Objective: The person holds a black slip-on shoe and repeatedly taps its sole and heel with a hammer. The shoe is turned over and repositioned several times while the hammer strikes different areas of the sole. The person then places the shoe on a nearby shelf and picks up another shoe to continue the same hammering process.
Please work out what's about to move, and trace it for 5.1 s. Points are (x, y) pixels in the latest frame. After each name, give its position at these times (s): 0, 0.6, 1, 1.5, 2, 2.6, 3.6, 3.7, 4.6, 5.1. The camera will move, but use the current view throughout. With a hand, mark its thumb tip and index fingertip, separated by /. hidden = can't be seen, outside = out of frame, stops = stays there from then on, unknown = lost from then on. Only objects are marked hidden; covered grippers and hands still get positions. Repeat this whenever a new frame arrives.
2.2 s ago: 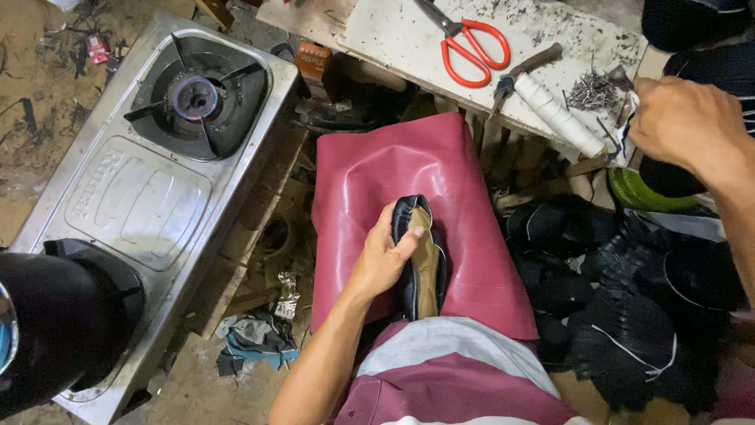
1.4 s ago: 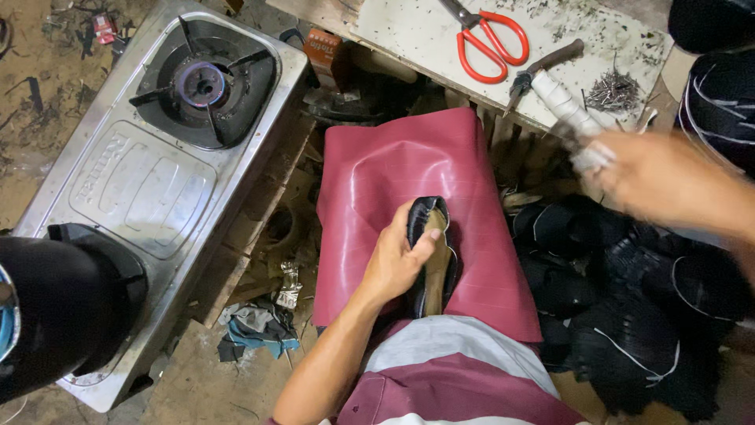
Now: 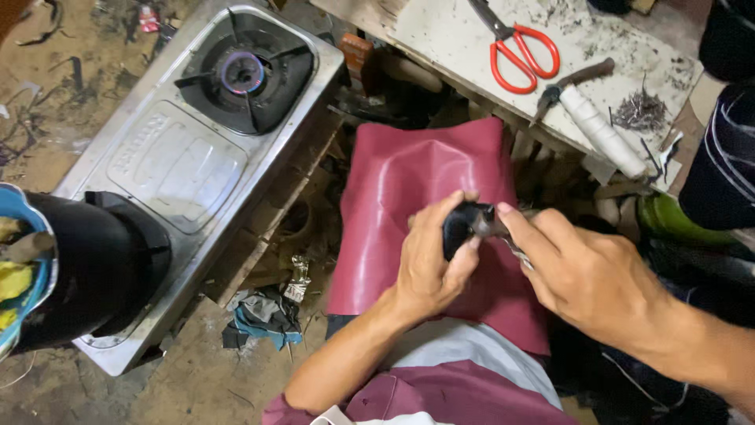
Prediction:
black slip-on shoe on a wooden last: (460, 230) (433, 217) (435, 224) (434, 233) (435, 234) (439, 243) (432, 259) stops
pincers with white-wrapped handles: (505, 236) (463, 229) (463, 241) (458, 252) (457, 262) (451, 273) (445, 316) (445, 319) (459, 337) (454, 331)
left hand: (475, 240)/(458, 192) (421, 210)/(427, 188) (421, 221)/(428, 193) (423, 239)/(426, 204) (421, 247)/(425, 212) (419, 257)/(424, 221) (416, 300)/(422, 262) (417, 298)/(422, 264) (413, 315)/(418, 279) (411, 318)/(416, 281)
right hand: (530, 259)/(506, 209) (483, 245)/(458, 197) (477, 251)/(456, 208) (471, 266)/(456, 219) (470, 274)/(453, 226) (463, 295)/(449, 247) (449, 338)/(444, 288) (448, 338)/(446, 287) (461, 351)/(448, 345) (454, 348)/(451, 346)

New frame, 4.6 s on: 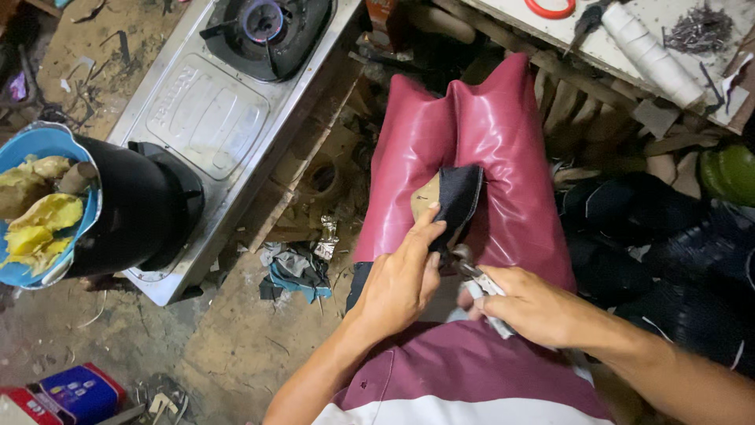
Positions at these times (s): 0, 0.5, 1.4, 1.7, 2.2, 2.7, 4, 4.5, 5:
black slip-on shoe on a wooden last: (449, 205) (449, 205) (429, 197) (431, 218) (463, 191) (465, 200) stops
pincers with white-wrapped handles: (481, 289) (476, 280) (455, 255) (487, 272) stops
hammer with white handle: (642, 47) (642, 47) (642, 47) (642, 47) (644, 40) (544, 182) (560, 100) (532, 126) (611, 58)
left hand: (432, 261)/(436, 224) (429, 265)/(435, 226) (385, 208)/(396, 180) (407, 159)/(418, 166) (453, 89)/(479, 120) (466, 101)/(488, 134) (461, 96)/(493, 130) (456, 94)/(499, 131) (454, 90)/(496, 114)
right hand: (483, 302)/(470, 297) (475, 299)/(473, 298) (449, 273)/(467, 272) (519, 206)/(523, 184) (641, 63)/(655, 38) (523, 209)/(527, 203) (523, 152)/(536, 121) (517, 167)/(519, 147) (595, 104)/(620, 70)

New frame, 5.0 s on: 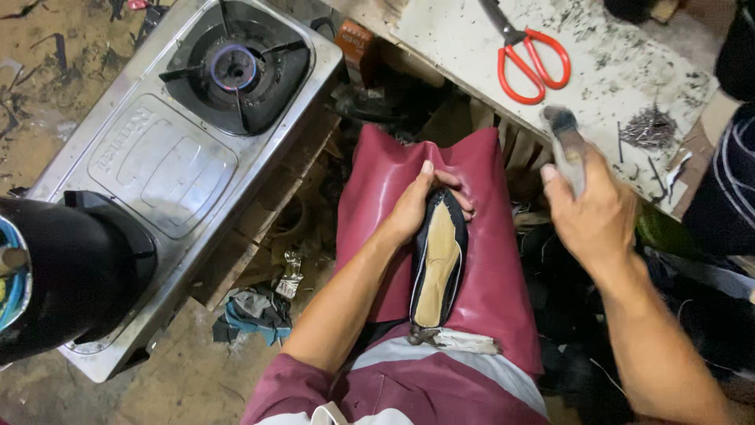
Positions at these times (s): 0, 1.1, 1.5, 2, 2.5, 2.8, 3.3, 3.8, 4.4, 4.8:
black slip-on shoe on a wooden last: (439, 260) (440, 235) (428, 253) (448, 320) (448, 290) (454, 284) (462, 289) (471, 296) (485, 303) (482, 299)
hammer with white handle: (570, 157) (586, 149) stops
left hand: (428, 155)/(466, 180) (366, 153)/(408, 143) (368, 165)/(420, 147) (420, 218)/(445, 212) (432, 309)/(438, 219) (445, 304)/(446, 212) (452, 298)/(462, 215) (477, 307)/(484, 223) (494, 329)/(494, 224) (489, 313)/(497, 224)
right hand: (553, 182)/(573, 154) (475, 284)/(477, 252) (433, 325)/(461, 282) (461, 395)/(481, 385) (469, 275)/(456, 216) (470, 291)/(482, 234) (501, 257)/(506, 230) (511, 269)/(516, 252) (507, 315)/(497, 242) (500, 304)/(498, 242)

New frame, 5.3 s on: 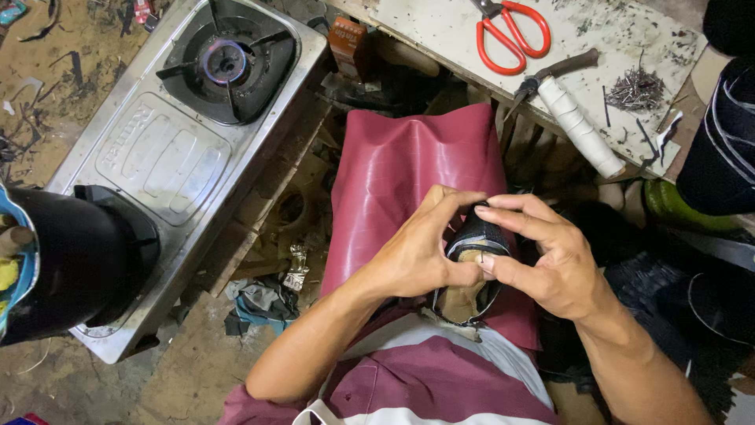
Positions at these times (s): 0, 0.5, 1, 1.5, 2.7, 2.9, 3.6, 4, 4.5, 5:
black slip-on shoe on a wooden last: (471, 267) (468, 262) (405, 226) (401, 222) (449, 269) (445, 269) (424, 266) (403, 259) (429, 262) (461, 267)
pincers with white-wrapped handles: (461, 328) (461, 328) (461, 328) hidden (516, 279) (498, 265) (484, 263) (628, 146) (624, 158) (532, 285)
left hand: (478, 274)/(480, 195) (473, 268)/(474, 202) (386, 158)/(391, 139) (391, 165)/(383, 136) (458, 260)/(445, 205) (453, 248)/(443, 201) (415, 224)/(416, 188) (370, 221)/(378, 187) (421, 235)/(409, 187) (467, 269)/(453, 207)
right hand: (487, 265)/(481, 215) (482, 260)/(478, 221) (447, 264)/(451, 256) (447, 288)/(454, 286) (493, 290)/(497, 284) (478, 275)/(485, 265) (469, 274)/(484, 275) (622, 171)/(622, 155) (618, 162)/(621, 169) (516, 286)/(510, 292)

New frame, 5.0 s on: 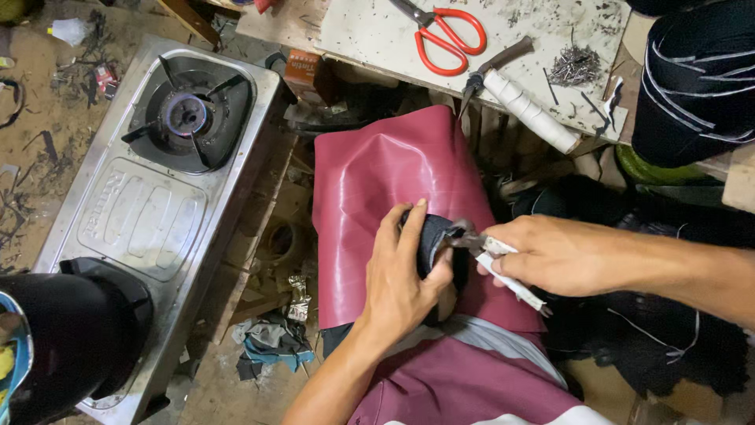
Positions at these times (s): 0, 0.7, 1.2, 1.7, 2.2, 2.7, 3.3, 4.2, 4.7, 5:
black slip-on shoe on a wooden last: (439, 257) (439, 249) (444, 234) (403, 181) (403, 178) (408, 177) (407, 180) (393, 182) (394, 179) (399, 177)
pincers with white-wrapped handles: (497, 259) (477, 245) (494, 215) (445, 231) (425, 209) (427, 205) (427, 191) (415, 242) (401, 231) (403, 228)
left hand: (446, 259)/(420, 202) (447, 248)/(422, 194) (452, 268)/(412, 209) (390, 206)/(384, 169) (386, 215)/(389, 175) (401, 189)/(398, 164) (392, 192)/(392, 157) (363, 229)/(360, 199) (369, 219)/(367, 193) (376, 210)/(375, 185)
right hand: (495, 264)/(492, 272) (471, 253)/(466, 241) (489, 230)/(506, 245) (444, 235)/(439, 238) (433, 222)/(425, 207) (440, 218)/(432, 202) (428, 203)/(438, 199) (417, 252)/(403, 242) (417, 246)/(407, 216) (415, 239)/(411, 220)

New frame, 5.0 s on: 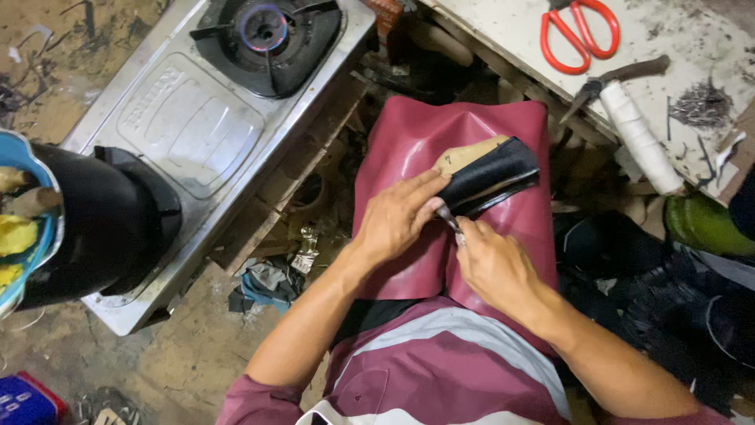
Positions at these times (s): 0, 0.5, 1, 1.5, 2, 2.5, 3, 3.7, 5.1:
black slip-on shoe on a wooden last: (474, 177) (473, 177) (467, 177) (478, 177) (472, 159) (459, 190) (466, 191) (475, 187) (474, 185)
pincers with white-wrapped handles: (455, 228) (484, 221) (493, 218) (517, 217) (515, 248) (464, 242) (467, 239) (471, 244) (502, 208)
left hand: (440, 203)/(445, 177) (435, 210)/(444, 169) (431, 208)/(437, 163) (453, 205)/(464, 154) (452, 165)/(437, 105) (416, 224)/(419, 193) (424, 225)/(439, 194) (451, 208)/(462, 173) (458, 197)/(461, 156)
right hand: (464, 242)/(464, 222) (471, 227)/(479, 209) (478, 215)/(489, 209) (509, 222)/(510, 234) (510, 251)/(500, 258) (465, 256)/(459, 234) (468, 255)/(465, 225) (468, 257)/(465, 244) (499, 215)/(510, 219)

